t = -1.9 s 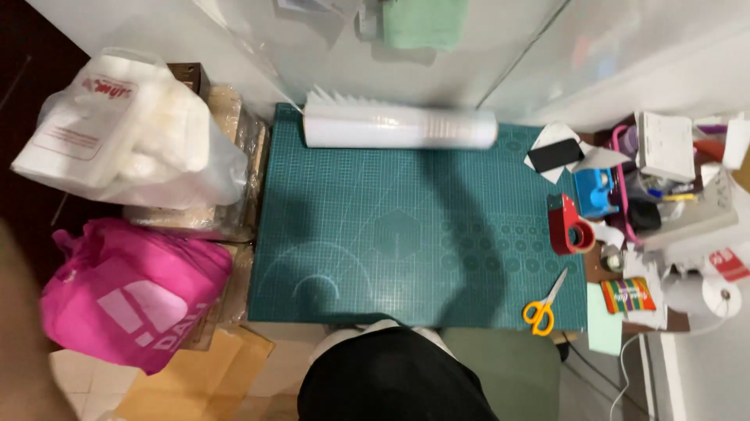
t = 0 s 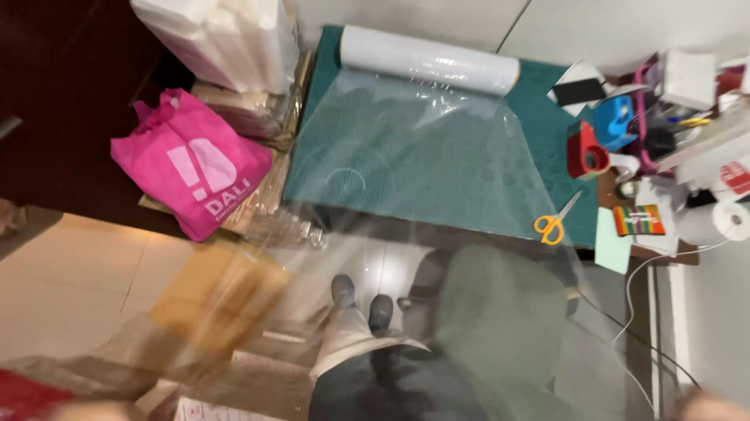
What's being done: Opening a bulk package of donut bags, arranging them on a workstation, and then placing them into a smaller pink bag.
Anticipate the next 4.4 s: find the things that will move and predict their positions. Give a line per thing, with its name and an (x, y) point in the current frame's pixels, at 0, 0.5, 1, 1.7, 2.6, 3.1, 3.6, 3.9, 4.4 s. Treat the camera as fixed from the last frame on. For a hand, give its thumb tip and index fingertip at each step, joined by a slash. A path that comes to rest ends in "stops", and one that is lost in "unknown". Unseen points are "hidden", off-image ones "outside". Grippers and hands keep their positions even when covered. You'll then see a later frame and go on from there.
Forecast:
roll of clear stretch film: hidden (464, 80) hidden hidden (418, 95) (414, 138) (410, 135) (412, 130) (420, 56)

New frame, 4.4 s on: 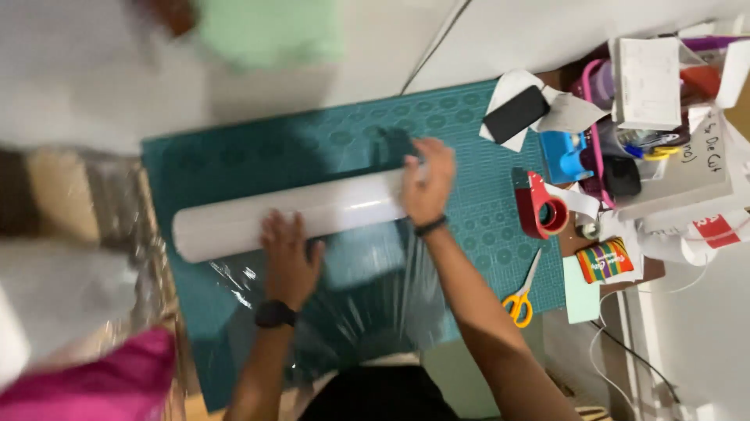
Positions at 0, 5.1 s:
roll of clear stretch film: (302, 214) outside
right hand: (410, 156)/(416, 141) outside

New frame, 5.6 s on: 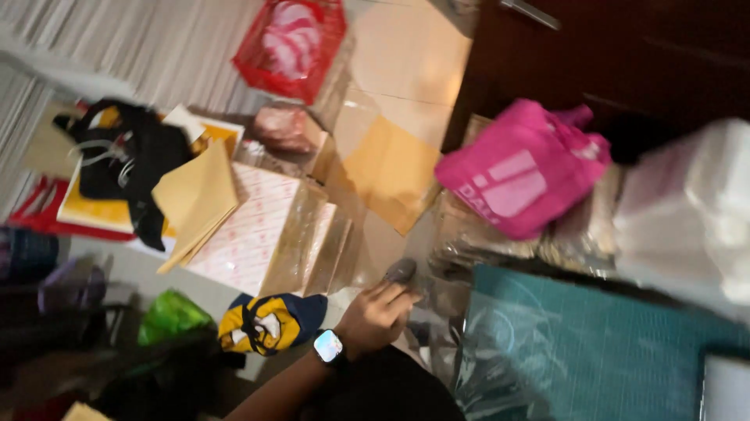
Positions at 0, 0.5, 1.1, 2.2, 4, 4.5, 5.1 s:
yellow-handled scissors: outside outside outside outside outside outside (667, 405)
translucent bulk package of donut bags: (686, 216) (686, 216) (686, 216) (686, 216) (722, 213) (740, 207) outside
left hand: (413, 303)/(422, 298) (337, 245)/(343, 235) (237, 185)/(242, 182) (347, 167)/(350, 168) outside outside outside
right hand: (454, 344)/(460, 333) (467, 347)/(481, 337) (439, 275)/(449, 263) (471, 310)/(486, 304) outside unknown

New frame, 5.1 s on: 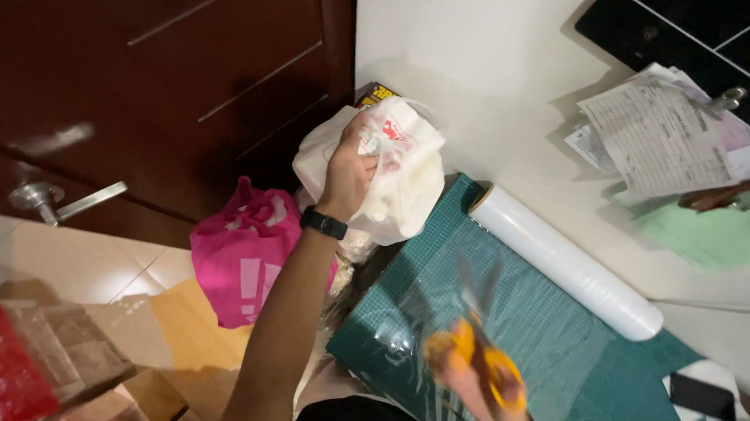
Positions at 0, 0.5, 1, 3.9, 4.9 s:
yellow-handled scissors: (475, 333) (374, 191) (379, 180) outside outside
translucent bulk package of donut bags: (373, 167) (372, 161) (373, 159) (381, 188) (380, 180)
bundle of white paper donut bags: hidden hidden hidden (485, 361) (479, 319)
left hand: (356, 123)/(366, 109) (322, 137)/(357, 118) (319, 144)/(356, 125) (461, 400)/(454, 378) (330, 248)/(379, 218)
right hand: (496, 331)/(458, 331) (423, 199)/(351, 195) (417, 172)/(357, 180) (558, 402)/(533, 355) (511, 329)/(525, 330)

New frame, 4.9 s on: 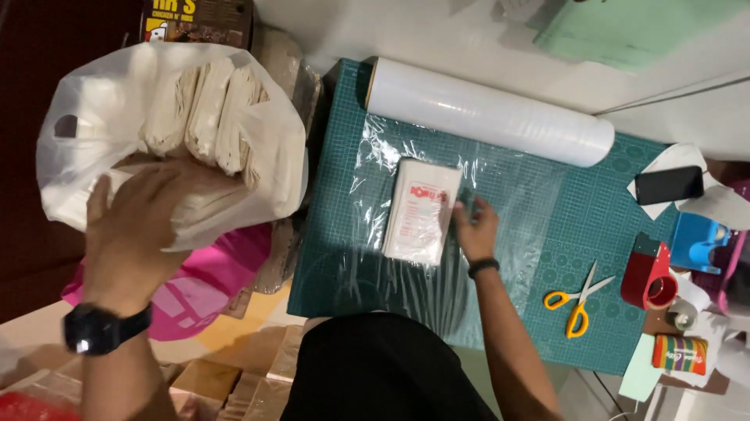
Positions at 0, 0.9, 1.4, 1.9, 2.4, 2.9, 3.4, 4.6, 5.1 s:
translucent bulk package of donut bags: (173, 143) (112, 242) (194, 151) (202, 145) (209, 145) (213, 150) (207, 147) (187, 148) (201, 142)
bundle of white paper donut bags: (421, 212) (421, 212) (421, 212) (421, 212) (421, 212) (421, 212) (426, 208) (403, 210) (391, 207)
bundle of white paper donut bags: (193, 205) (314, 384) (503, 247) (485, 227) (484, 224) (488, 226) (484, 224) stops
left hand: (173, 252)/(213, 186) outside/(348, 383) (128, 274)/(142, 217) (135, 240)/(158, 208) (137, 239)/(159, 196) (150, 232)/(158, 196) (184, 210)/(185, 194) (173, 226)/(165, 198) (149, 244)/(151, 201)
right hand: (458, 209)/(476, 201) (394, 388)/(454, 313) (516, 245)/(516, 234) (481, 236)/(514, 215) (490, 227)/(516, 223) (492, 228)/(516, 223) (383, 236)/(417, 198) (373, 214)/(414, 193) (451, 224)/(502, 213)

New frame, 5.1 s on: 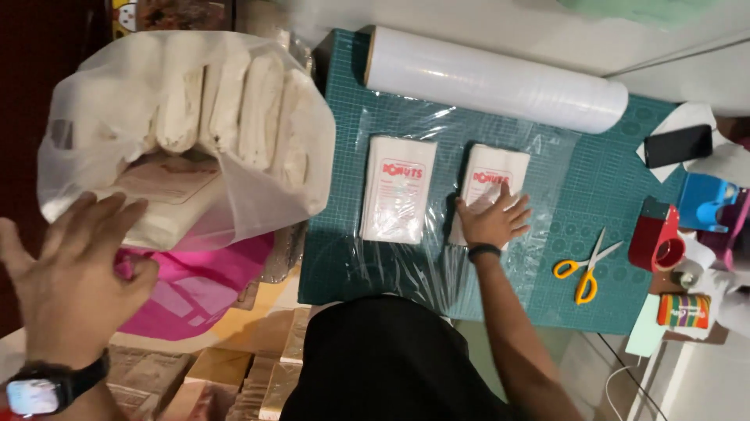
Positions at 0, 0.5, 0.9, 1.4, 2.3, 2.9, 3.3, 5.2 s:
translucent bulk package of donut bags: (187, 138) (188, 141) (193, 146) (176, 156) (143, 136) (103, 145) (107, 123) (250, 137)
bundle of white paper donut bags: (489, 195) (468, 203) (456, 202) (449, 198) (457, 197) stops
bundle of white paper donut bags: (164, 199) (164, 199) (164, 199) (147, 209) (179, 214) (91, 338) (273, 205) (519, 203)
left hand: (145, 253)/(140, 207) (129, 252)/(149, 208) (144, 256)/(159, 212) (92, 213)/(127, 195) (184, 229)/(170, 184) outside/(3, 319) (126, 160)/(160, 106) (198, 149)/(169, 105)
right hand: (455, 201)/(506, 186) (437, 211)/(476, 189) (445, 217)/(473, 197) (436, 228)/(457, 209) (235, 198)/(236, 138) (267, 262)/(249, 133) (289, 217)/(273, 170) (540, 205)/(555, 196)

